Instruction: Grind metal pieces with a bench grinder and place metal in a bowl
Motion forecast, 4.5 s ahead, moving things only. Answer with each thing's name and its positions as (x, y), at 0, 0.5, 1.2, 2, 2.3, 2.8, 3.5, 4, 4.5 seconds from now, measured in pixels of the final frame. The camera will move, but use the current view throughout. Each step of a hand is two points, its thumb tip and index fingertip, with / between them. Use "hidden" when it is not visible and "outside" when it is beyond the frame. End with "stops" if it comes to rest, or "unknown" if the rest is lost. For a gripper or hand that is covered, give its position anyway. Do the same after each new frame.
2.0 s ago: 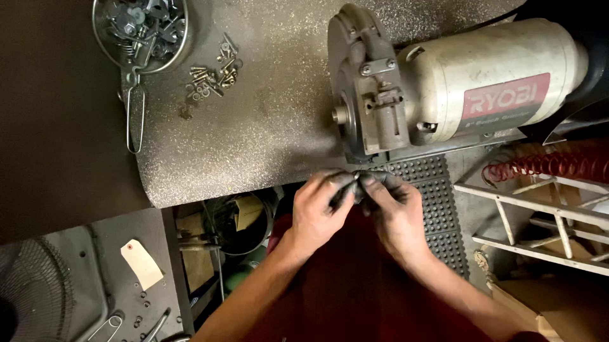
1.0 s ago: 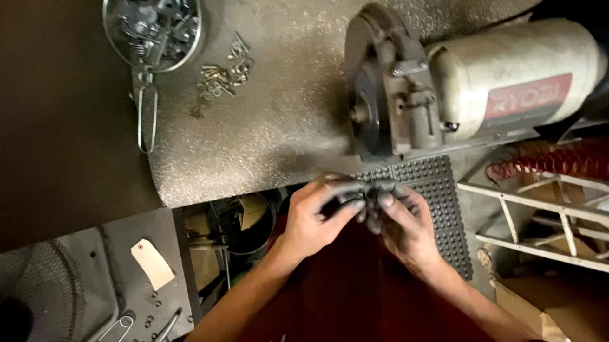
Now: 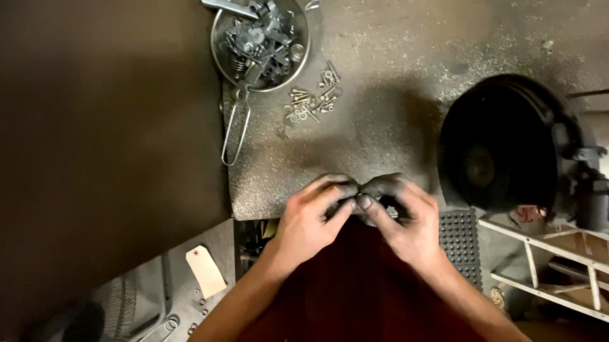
small metal piece: (359, 196) (338, 180) (340, 181) hidden hidden hidden hidden hidden hidden
thin metal pin: hidden hidden hidden hidden hidden hidden (384, 166) (459, 213) (484, 218)
left hand: (355, 197)/(358, 192) (322, 185)/(328, 182) (337, 183)/(341, 180) (278, 83)/(277, 79) (294, 92)/(293, 86) (301, 113)/(302, 107) (382, 166)/(385, 163) (461, 221)/(457, 216) (486, 221)/(481, 218)
right hand: (357, 197)/(363, 190) (345, 174)/(339, 175) (344, 171)/(342, 170) (352, 153)/(347, 151) (352, 160)/(349, 162) (346, 174)/(350, 176) (373, 179)/(382, 185) (462, 231)/(468, 235) (487, 231)/(492, 238)

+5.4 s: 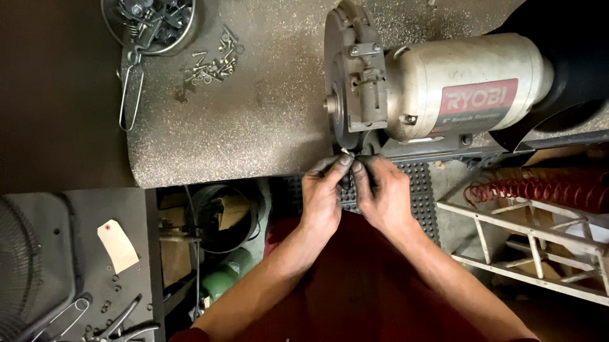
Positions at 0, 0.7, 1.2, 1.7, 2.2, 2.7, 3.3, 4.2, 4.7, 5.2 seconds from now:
thin metal pin: (347, 153) (346, 151) (346, 152) (344, 150) (346, 151) (345, 151) (347, 151) (352, 151) (350, 166) (347, 156)
left hand: (355, 156)/(351, 158) (352, 155)/(349, 155) (351, 154)/(349, 156) (349, 154)/(347, 156) (352, 154)/(349, 156) (352, 153)/(350, 155) (352, 158)/(352, 160) (354, 157)/(353, 162) (345, 172)/(345, 165) (338, 162)/(336, 158)
right hand: (360, 164)/(357, 172) (365, 159)/(355, 179) (358, 165)/(360, 161) (354, 164)/(356, 166) (358, 162)/(355, 168) (364, 159)/(362, 178) (365, 151)/(359, 175) (364, 153)/(360, 178) (366, 164)/(360, 191) (359, 163)/(357, 173)

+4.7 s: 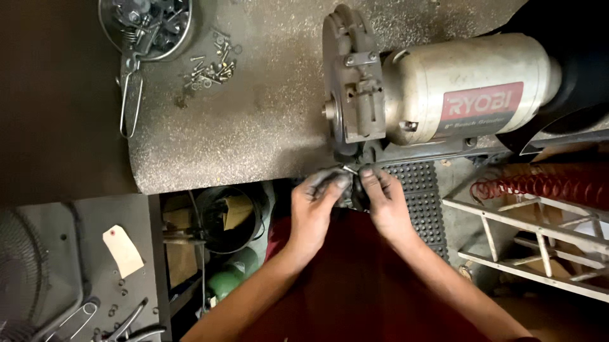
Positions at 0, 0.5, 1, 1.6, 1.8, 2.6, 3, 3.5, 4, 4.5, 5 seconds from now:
thin metal pin: (350, 170) (348, 160) (277, 151) (109, 13) hidden hidden hidden hidden hidden hidden hidden
pile of small screws and washers: (213, 66) (213, 66) (213, 66) (213, 66) (213, 66) (216, 79) (235, 83) (238, 83) (238, 77) (212, 83) (221, 75)
left hand: (346, 177)/(345, 169) (338, 166)/(336, 162) (269, 154)/(269, 146) (105, 15)/(107, 16) (128, 41)/(127, 35) (202, 90)/(203, 79) (223, 87)/(222, 77) (223, 93)/(225, 81) (236, 86)/(234, 79) (259, 75)/(256, 66) (240, 90)/(242, 89)
right hand: (367, 168)/(362, 195) (359, 167)/(358, 177) (278, 156)/(285, 171) (209, 114)/(225, 131) (217, 98)/(227, 107) (224, 93)/(218, 77) (255, 74)/(257, 70) (255, 88)/(252, 73) (260, 92)/(265, 79) (264, 130)/(276, 129) (244, 107)/(252, 102)

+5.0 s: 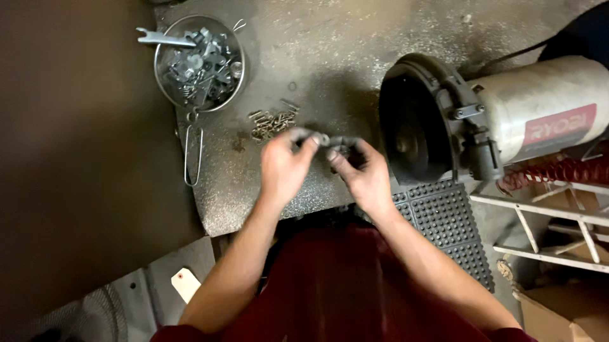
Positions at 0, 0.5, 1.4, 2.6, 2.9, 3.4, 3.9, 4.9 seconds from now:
small metal washer: (323, 140) (359, 175) (439, 186) (435, 186) (443, 193) (437, 198) (433, 186) (433, 186)
left hand: (322, 139)/(318, 136) (350, 180)/(353, 168) (414, 207)/(413, 197) (414, 213)/(416, 206) (416, 201)/(415, 195) (434, 199)/(436, 203) (428, 191)/(424, 193) (429, 187)/(426, 194)
right hand: (328, 153)/(331, 147) (362, 179)/(362, 178) (443, 191)/(444, 201) (440, 191)/(442, 199) (444, 198)/(439, 206) (445, 203)/(440, 205) (449, 190)/(444, 199) (443, 188)/(440, 194)

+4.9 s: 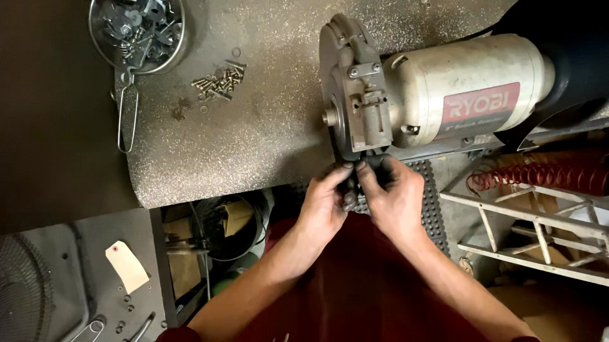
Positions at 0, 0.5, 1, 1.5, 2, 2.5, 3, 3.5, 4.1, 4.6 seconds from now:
small metal washer: (355, 163) (361, 178) (356, 165) (358, 175) (359, 170) (356, 167) (358, 185) (361, 176) (358, 164) (359, 182)
left hand: (353, 164)/(351, 172) (355, 185)/(356, 178) (353, 166)/(354, 170) (353, 181)/(348, 174) (356, 169)/(357, 177) (354, 169)/(352, 176) (353, 196)/(351, 195) (354, 181)/(357, 181) (349, 185)/(355, 190) (351, 184)/(354, 180)
right hand: (362, 165)/(360, 172) (371, 183)/(370, 188) (364, 169)/(362, 174) (367, 178)/(364, 187) (367, 171)/(363, 181) (362, 169)/(361, 179) (366, 182)/(361, 200) (365, 175)/(368, 180) (362, 165)/(360, 173) (369, 186)/(367, 186)

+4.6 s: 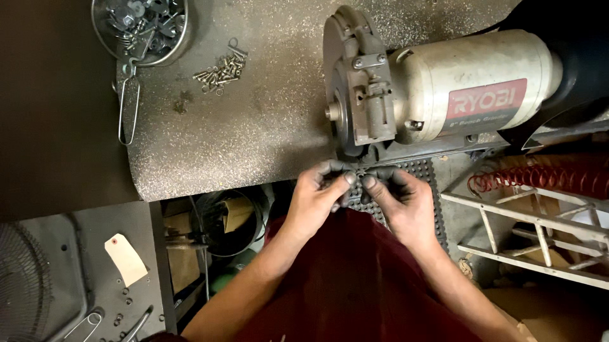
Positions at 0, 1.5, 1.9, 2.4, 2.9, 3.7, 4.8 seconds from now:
small metal washer: (360, 177) (360, 168) (357, 161) (361, 169) (341, 158) hidden hidden
left hand: (352, 179)/(355, 175) (356, 171)/(359, 170) (355, 166)/(356, 173) (352, 175)/(352, 177) (353, 174)/(357, 173) (312, 171)/(306, 164) (266, 234)/(265, 232)
right hand: (370, 181)/(368, 182) (364, 171)/(366, 166) (366, 165)/(368, 171) (370, 170)/(368, 173) (363, 170)/(361, 171) (319, 182)/(315, 179) (361, 215)/(358, 211)

